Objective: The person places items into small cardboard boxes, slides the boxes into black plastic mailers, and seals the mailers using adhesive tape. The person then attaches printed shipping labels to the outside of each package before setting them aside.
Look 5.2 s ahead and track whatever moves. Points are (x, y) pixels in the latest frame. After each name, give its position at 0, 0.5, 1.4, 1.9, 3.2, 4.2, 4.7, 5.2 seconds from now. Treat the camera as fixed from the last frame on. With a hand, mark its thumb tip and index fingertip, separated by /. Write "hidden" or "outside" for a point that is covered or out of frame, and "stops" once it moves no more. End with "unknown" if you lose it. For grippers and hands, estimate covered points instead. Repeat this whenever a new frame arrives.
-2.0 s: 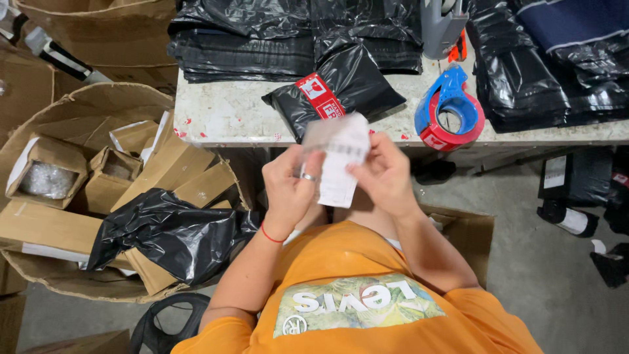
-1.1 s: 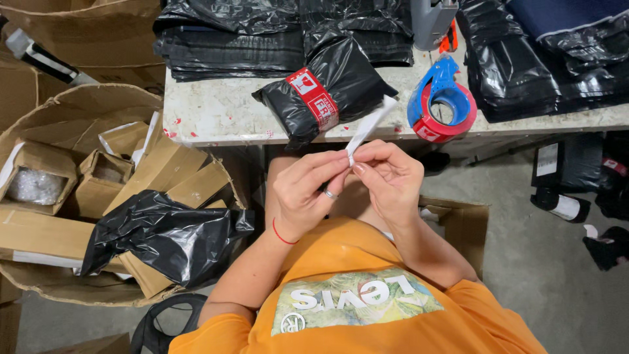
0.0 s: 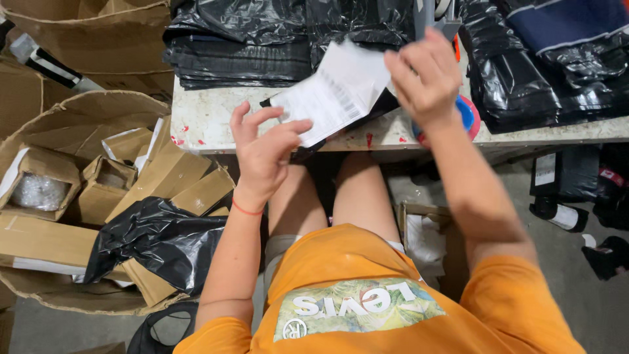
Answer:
small black package with red tape: (378, 102) (378, 102) (355, 82) (367, 74) hidden hidden hidden hidden
white barcode shipping label: (319, 106) (327, 94) (338, 88) (347, 83) hidden hidden hidden hidden
label backing paper: (358, 69) (381, 56) hidden hidden hidden hidden hidden hidden
long brown cardboard box: (47, 242) (47, 242) (47, 242) (47, 242) (47, 242) (15, 245) (4, 211) (110, 137)
white folded shipping label: (47, 266) (47, 266) (47, 266) (47, 266) (47, 266) (2, 266) outside (122, 131)
left hand: (290, 137)/(291, 140) (322, 146)/(315, 116) (357, 121)/(363, 65) (370, 113)/(357, 48) (80, 193)/(32, 192) (33, 234)/outside (22, 198)/outside (168, 172)/(11, 169)
right hand: (392, 67)/(388, 60) (416, 55)/(420, 53) (424, 259)/(424, 251) (437, 243)/(434, 240) (282, 133)/(283, 132) (231, 202)/(221, 179) unknown

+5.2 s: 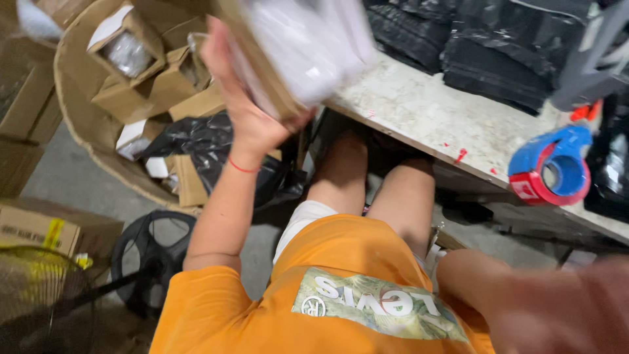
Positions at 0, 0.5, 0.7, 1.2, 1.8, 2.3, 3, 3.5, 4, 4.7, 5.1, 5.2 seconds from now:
long brown cardboard box: (290, 49) (377, 84) (407, 95) (416, 95) (420, 117) (414, 124) (554, 112) (512, 71) (502, 61) (502, 64) (498, 67) (498, 67)
white folded shipping label: (300, 49) (377, 109) (401, 127) (418, 128) (357, 123) (306, 138) (306, 137) (302, 118) stops
left hand: (314, 107)/(210, 36) (406, 132)/(438, 117) (414, 153)/(440, 102) (425, 129)/(440, 102) (371, 148)/(374, 145) (298, 103)/(298, 88) (295, 116)/(318, 96) (345, 17)/outside (343, 1)/outside outside outside outside
right hand: outside (443, 164)/(528, 93) (453, 157)/(536, 97) (457, 157)/(547, 97) (515, 154)/(545, 112) (506, 140)/(487, 124) (604, 176)/(570, 139) (554, 146)/(528, 115) (555, 132)/(531, 103) stops

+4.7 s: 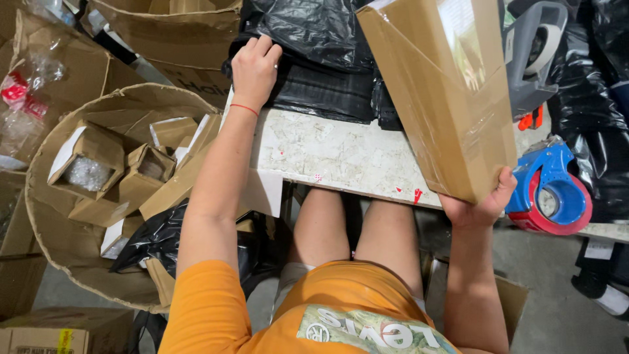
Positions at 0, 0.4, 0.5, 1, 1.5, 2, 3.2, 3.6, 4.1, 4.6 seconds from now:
long brown cardboard box: (442, 93) (440, 98) (440, 99) (432, 124) (453, 170) (402, 225) (415, 225) (435, 219) (443, 207) (397, 219)
black plastic mailer: (300, 69) (304, 74) (311, 75) (319, 124) (336, 182) (312, 161) (307, 161) (301, 185) (338, 171) (278, 173)
left hand: (274, 56)/(276, 56) (280, 60)/(282, 62) (286, 65)/(287, 66) (322, 156)/(330, 148) (318, 222)/(329, 216) (325, 221)/(320, 189) (318, 246)/(327, 198) (333, 249)/(361, 208) (360, 221)/(391, 205) (342, 196)/(339, 180)
right hand: (511, 167)/(478, 134) (509, 169)/(476, 136) (508, 170)/(477, 137) (492, 202)/(448, 156) (491, 209)/(474, 173) (506, 274)/(474, 240) (516, 270)/(483, 244) (520, 273)/(486, 241) (486, 290)/(504, 259) (408, 287)/(459, 280)

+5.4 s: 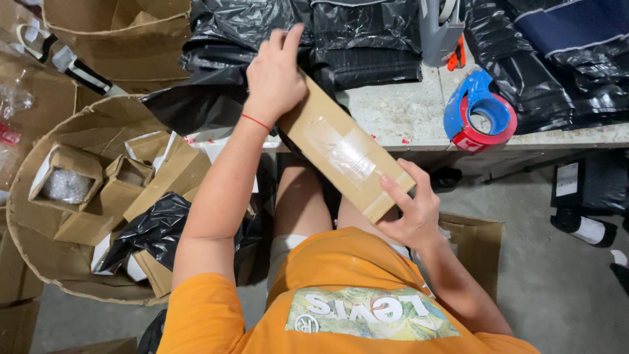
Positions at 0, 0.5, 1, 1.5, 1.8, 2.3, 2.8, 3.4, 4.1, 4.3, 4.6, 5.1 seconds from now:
long brown cardboard box: (339, 146) (342, 155) (379, 144) (401, 138) (383, 142) (389, 134) (391, 140) (405, 161) (414, 137) (406, 124) (404, 112) (407, 103)
black plastic mailer: (216, 98) (233, 89) (343, 55) (357, 55) (339, 56) (323, 59) (331, 67) (358, 87) (341, 93) (330, 97) (327, 109) (328, 95)
left hand: (293, 68)/(301, 29) (338, 70)/(325, 75) (349, 130)/(323, 106) (328, 129)/(320, 134) (326, 141)/(319, 138) (333, 163)/(325, 170) (328, 174)/(323, 180) (341, 195)/(327, 200) (344, 205)/(333, 211) (342, 206)/(333, 213) (361, 211)/(349, 218) (251, 104)/(235, 102)
right hand: (372, 205)/(384, 175) (370, 207)/(378, 176) (411, 179)/(416, 159) (431, 174)/(428, 149) (437, 170)/(410, 153) (418, 170)/(417, 147) (404, 163)/(420, 144) (425, 149)/(403, 134) (396, 141)/(396, 121) (394, 130)/(398, 114) (399, 109)/(399, 97) (367, 177)/(376, 166)

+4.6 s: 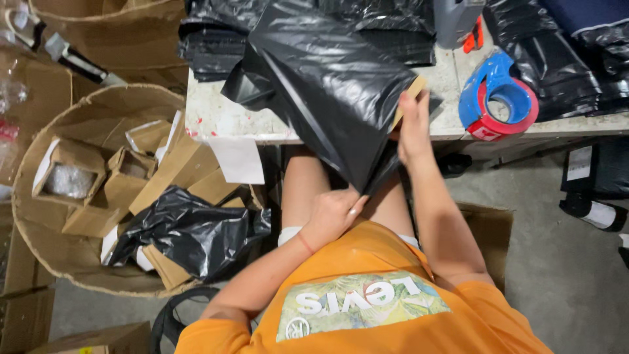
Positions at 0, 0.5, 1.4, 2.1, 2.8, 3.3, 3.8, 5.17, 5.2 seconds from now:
long brown cardboard box: (411, 94) (415, 85) hidden hidden outside (407, 54) (402, 81) hidden hidden
black plastic mailer: (329, 93) (330, 78) (335, 86) (339, 98) (326, 35) (318, 83) (320, 92) (337, 107) (337, 109)
left hand: (365, 200)/(353, 207) (248, 89)/(231, 88) (215, 51)/(195, 39) (253, 70)/(237, 63) (237, 82)/(231, 77) (238, 89)/(231, 88) (261, 65)/(246, 62) (267, 117)/(220, 70) (270, 121)/(223, 71)
right hand: (406, 92)/(406, 78) (371, 165)/(381, 153) (468, 40)/(484, 39) (418, 88)/(430, 72) (427, 75)/(425, 73) (404, 84)/(416, 82) (392, 104)/(407, 100) (423, 118)/(432, 80) (421, 117)/(429, 79)

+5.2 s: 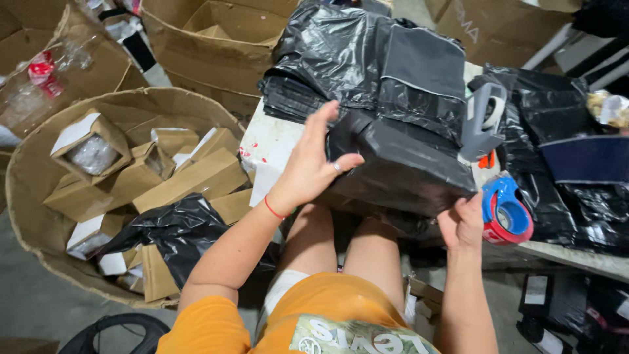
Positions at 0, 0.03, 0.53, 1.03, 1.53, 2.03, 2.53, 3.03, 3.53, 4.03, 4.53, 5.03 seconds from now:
black plastic mailer: (398, 167) (398, 168) (372, 178) (344, 159) (341, 152) (334, 153) (330, 152) (336, 150) (334, 150) (337, 151) (350, 151) (335, 152)
left hand: (351, 154)/(328, 106) (354, 158)/(334, 107) (330, 128)/(337, 87) (350, 155)/(345, 118) (405, 205)/(415, 157) (402, 170)/(407, 142) (402, 172)/(412, 142) (401, 172)/(410, 143) (400, 172)/(410, 142) (406, 181)/(417, 145) (415, 186)/(418, 145) (254, 156)/(242, 141)
right hand: (457, 200)/(468, 174) (455, 198)/(467, 172) (437, 183)/(445, 169) (413, 151)/(417, 163) (425, 155)/(430, 141) (420, 160)/(428, 156) (407, 160)/(410, 152) (409, 172)/(432, 148) (421, 162)/(425, 161) (416, 155)/(419, 163) (451, 164)/(450, 168) (371, 226)/(384, 202)

